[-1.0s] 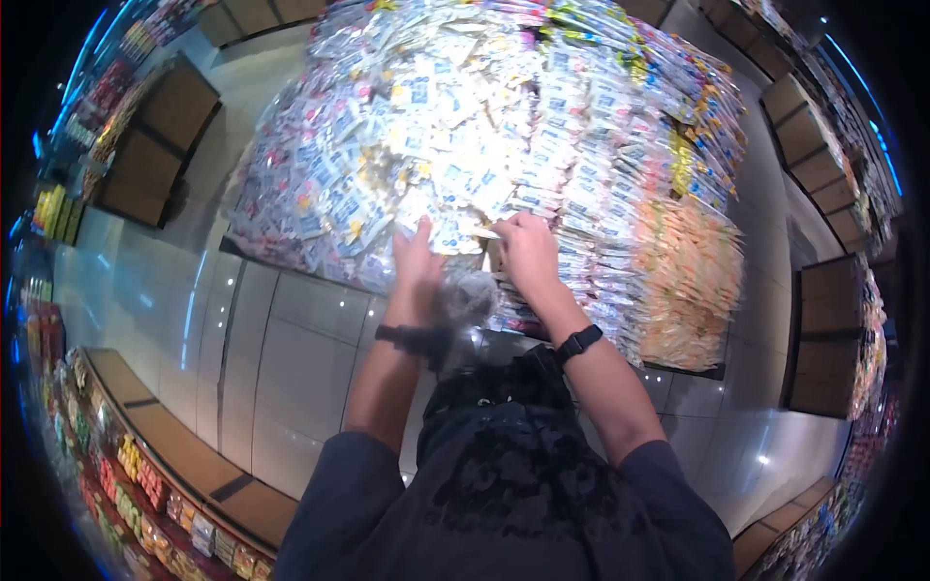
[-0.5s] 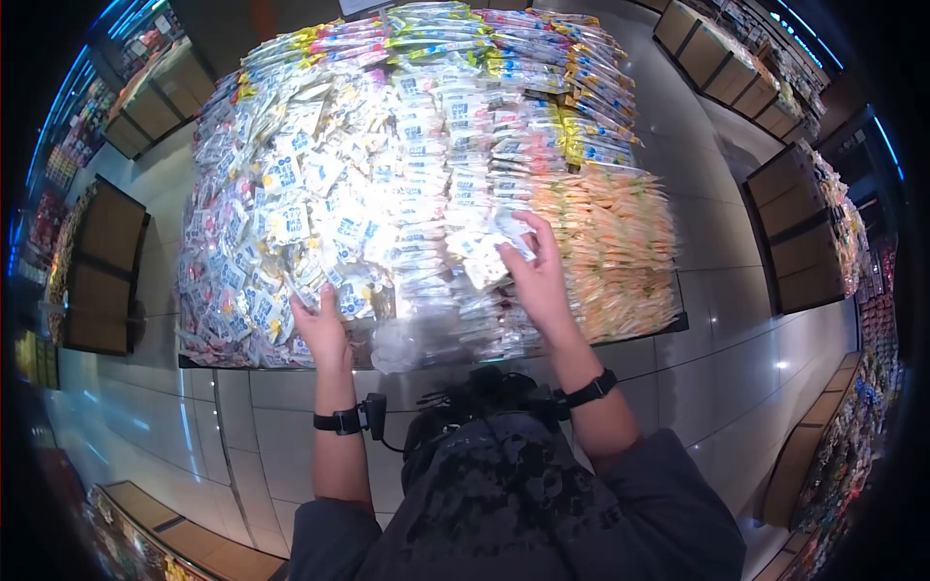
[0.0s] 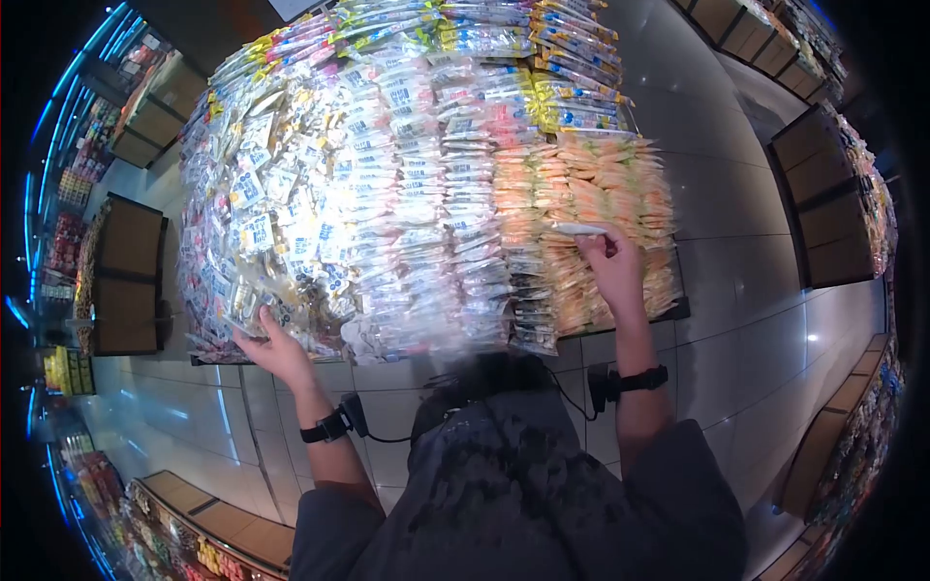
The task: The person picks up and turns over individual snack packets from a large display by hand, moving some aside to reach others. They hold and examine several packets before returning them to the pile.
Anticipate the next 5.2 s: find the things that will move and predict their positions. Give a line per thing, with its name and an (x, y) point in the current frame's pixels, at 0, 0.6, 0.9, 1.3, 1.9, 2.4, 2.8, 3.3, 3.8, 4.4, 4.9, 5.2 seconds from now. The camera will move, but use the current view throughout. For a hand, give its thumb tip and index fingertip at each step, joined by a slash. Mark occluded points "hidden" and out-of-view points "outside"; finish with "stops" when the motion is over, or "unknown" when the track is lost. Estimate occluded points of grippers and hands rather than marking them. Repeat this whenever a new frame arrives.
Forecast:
white and blue snack packet: (577, 228) (520, 226) (514, 223) (518, 237) (516, 239) hidden hidden hidden hidden hidden hidden hidden
bunch of white and blue snack packets: (254, 305) (277, 335) (369, 326) (416, 319) (464, 301) (476, 288) (513, 299) (504, 292) (516, 290) (479, 296) stops
white and blue snack packet: hidden hidden hidden hidden hidden (567, 210) (521, 232) stops
white and blue snack packet: hidden hidden hidden hidden hidden hidden hidden hidden hidden (551, 258) (551, 215) (539, 209)
left hand: (263, 309)/(244, 308) (298, 337)/(276, 334) (346, 326)/(336, 320) (399, 316)/(389, 304) (449, 296)/(444, 282) (478, 298)/(461, 281) (519, 317)/(501, 283) (510, 304)/(486, 277) (522, 300)/(505, 272) (478, 301)/(460, 277) (487, 304)/(474, 276) (474, 305)/(461, 281)
right hand: (579, 238)/(581, 229) (531, 225)/(525, 219) (527, 222)/(521, 214) (541, 235)/(526, 236) (527, 246)/(525, 235) (569, 224)/(569, 205) (532, 232)/(527, 220) (536, 220)/(533, 209) (553, 291)/(532, 262) (568, 269)/(557, 242) (571, 213)/(561, 201) (555, 210)/(555, 203)

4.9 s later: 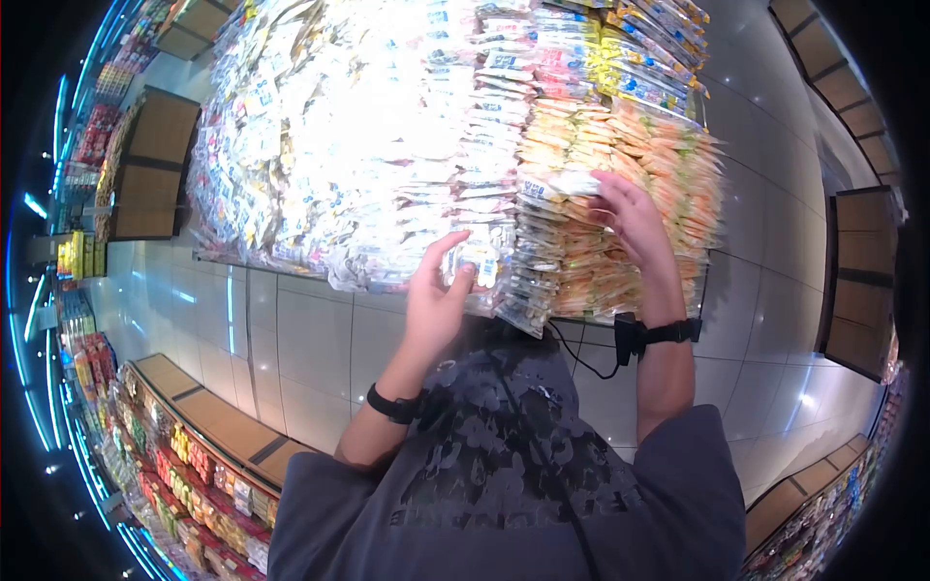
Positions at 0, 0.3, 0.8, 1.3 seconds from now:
white and blue snack packet: (578, 184) (568, 175) (542, 174) (545, 182)
right hand: (602, 190)/(594, 173) (585, 181)/(588, 173) (559, 172)/(558, 167) (557, 185)/(552, 168)

